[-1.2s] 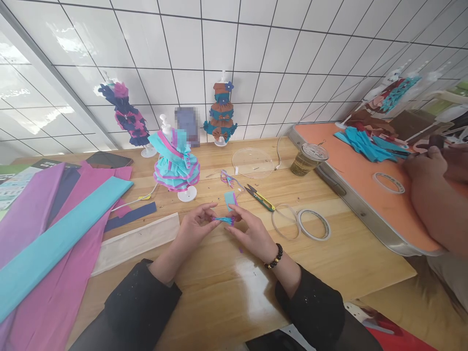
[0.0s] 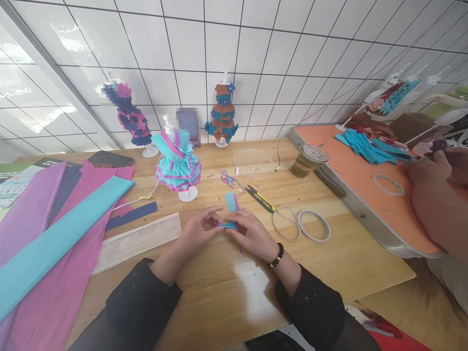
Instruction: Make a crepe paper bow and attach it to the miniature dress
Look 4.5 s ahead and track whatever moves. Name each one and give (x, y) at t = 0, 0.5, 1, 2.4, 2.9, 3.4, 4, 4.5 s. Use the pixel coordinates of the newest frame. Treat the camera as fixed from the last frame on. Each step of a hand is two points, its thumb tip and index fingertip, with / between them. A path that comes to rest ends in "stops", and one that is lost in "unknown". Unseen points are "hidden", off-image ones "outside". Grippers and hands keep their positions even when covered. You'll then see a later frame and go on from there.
blue and pink crepe paper bow: (229, 225) (227, 221) (228, 218) (224, 224) (221, 222) (220, 219) stops
yellow and black thread snips: (262, 200) (262, 200) (262, 200) (262, 200) (262, 200) (262, 200) (257, 197) (247, 202)
left hand: (223, 228)/(225, 208) (222, 224)/(222, 207) (218, 215)/(218, 204) (224, 226)/(228, 225) (223, 225)/(224, 214) (223, 223)/(221, 202) (218, 218)/(213, 198) (217, 218)/(214, 199)
right hand: (228, 230)/(223, 221) (233, 224)/(226, 222) (235, 222)/(228, 219) (231, 225)/(225, 224) (228, 226)/(225, 226) (227, 222)/(226, 224) (259, 204)/(254, 196) (255, 205)/(246, 198)

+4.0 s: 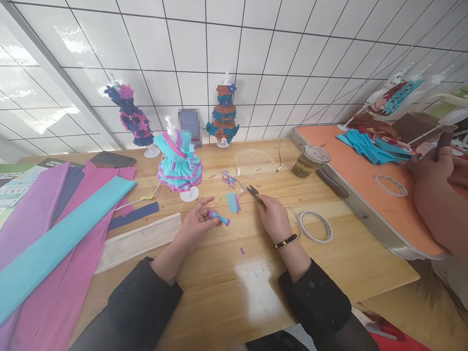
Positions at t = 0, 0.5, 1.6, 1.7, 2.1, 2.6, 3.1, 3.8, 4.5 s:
yellow and black thread snips: (259, 198) (248, 202) (230, 223) stops
right hand: (261, 205)/(255, 197) (256, 206)/(248, 199) (233, 225)/(225, 222) (233, 225)/(225, 223) (233, 225)/(226, 225) (234, 225)/(226, 221) stops

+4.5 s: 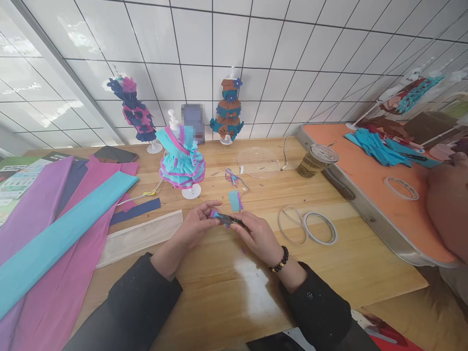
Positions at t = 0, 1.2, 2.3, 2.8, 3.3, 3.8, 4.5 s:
blue and pink crepe paper bow: (219, 216) (226, 221) (228, 220) (224, 223) stops
yellow and black thread snips: (234, 221) (270, 207) stops
left hand: (221, 221)/(223, 203) (227, 224)/(226, 205) (223, 218)/(225, 208) (230, 229)/(231, 209) (225, 228)/(233, 210) (229, 230)/(225, 201) (225, 225)/(232, 210)
right hand: (234, 226)/(227, 219) (228, 230)/(225, 220) (238, 223)/(232, 222) (235, 227)/(230, 228) (232, 227)/(227, 226) (242, 226)/(232, 222) (236, 223)/(229, 223)

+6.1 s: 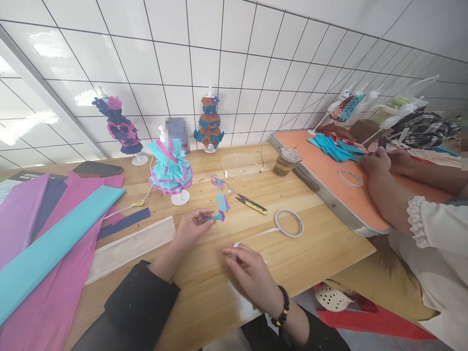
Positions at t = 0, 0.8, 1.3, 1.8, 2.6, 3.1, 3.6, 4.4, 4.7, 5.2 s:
blue and pink crepe paper bow: (217, 217) (225, 254) (226, 275) (223, 291) (217, 300) (219, 295) (219, 296) (218, 297) (218, 297) (216, 290)
yellow and black thread snips: (252, 204) (252, 204) (252, 204) (252, 204) (252, 204) (251, 203) (271, 232) (249, 275) (248, 273) (258, 256)
roll of white double-sided tape: (289, 223) (272, 229) (277, 225) (277, 214) (276, 222) (276, 224) stops
long white tape backing strip: (240, 247) (209, 284) (203, 284) (201, 289) stops
left hand: (216, 222)/(215, 213) (218, 255)/(227, 235) (217, 276)/(236, 246) (213, 289)/(239, 255) (206, 295)/(230, 274) (208, 292)/(231, 268) (207, 293)/(233, 267) (209, 294)/(234, 271) (207, 295)/(234, 273) (206, 288)/(230, 263)
right hand: (230, 259)/(222, 254) (244, 263)/(245, 268) (272, 238)/(271, 237) (274, 230)/(277, 224) (271, 231)/(274, 220) (258, 212)/(253, 208) (274, 225)/(265, 229) (251, 264)/(246, 283) (249, 263)/(247, 282) (263, 255)/(257, 266)

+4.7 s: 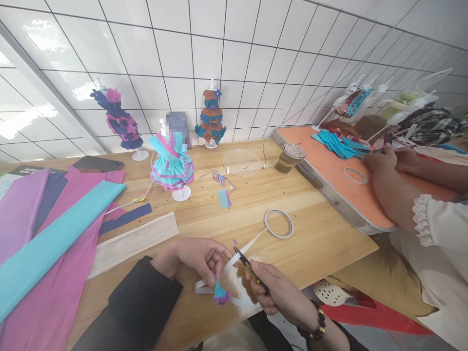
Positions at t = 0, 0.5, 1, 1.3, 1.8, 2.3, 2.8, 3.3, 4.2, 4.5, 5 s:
blue and pink crepe paper bow: (220, 293) (218, 286) (219, 260) (221, 266) (221, 260) (221, 256) (222, 224) (223, 221) (225, 216) (219, 208) (225, 215)
yellow and black thread snips: (251, 270) (261, 253) (299, 219) (306, 225) stops
long white tape backing strip: (201, 287) (201, 287) (207, 284) (205, 283) (206, 280) (216, 177) (233, 163) stops
left hand: (209, 291)/(236, 269) (208, 284)/(232, 260) (210, 262)/(226, 237) (213, 267)/(228, 246) (214, 263)/(224, 247) (215, 258)/(228, 236) (216, 227)/(218, 216) (221, 224)/(219, 216) (220, 220)/(221, 223) (215, 213)/(216, 217) (221, 217)/(222, 220)
right hand: (252, 260)/(249, 278) (266, 252)/(259, 262) (296, 223)/(300, 215) (231, 243)/(228, 243) (222, 231)/(221, 229) (263, 154)/(260, 157) (233, 204)/(230, 191) (225, 222)/(222, 209) (243, 217)/(239, 205) (246, 229)/(243, 229) (241, 226)/(233, 225)

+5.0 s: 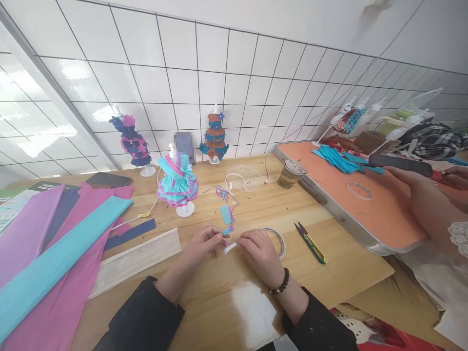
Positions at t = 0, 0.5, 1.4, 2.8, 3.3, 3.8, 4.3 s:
blue and pink crepe paper bow: (227, 232) (225, 229) (225, 230) (224, 228) (224, 225) stops
roll of white double-sided tape: (271, 243) (271, 243) (271, 243) (271, 243) (271, 243) (271, 243) (262, 245)
left hand: (223, 234)/(225, 238) (221, 234)/(222, 236) (220, 234)/(220, 238) (220, 233)/(221, 236) (221, 231)/(219, 236) (221, 229)/(219, 233) (219, 228)/(216, 232)
right hand: (244, 244)/(236, 243) (243, 250)/(232, 248) (245, 249)/(235, 246) (242, 248)/(232, 240) (245, 246)/(232, 238) (240, 250)/(227, 239) (243, 241)/(239, 226)

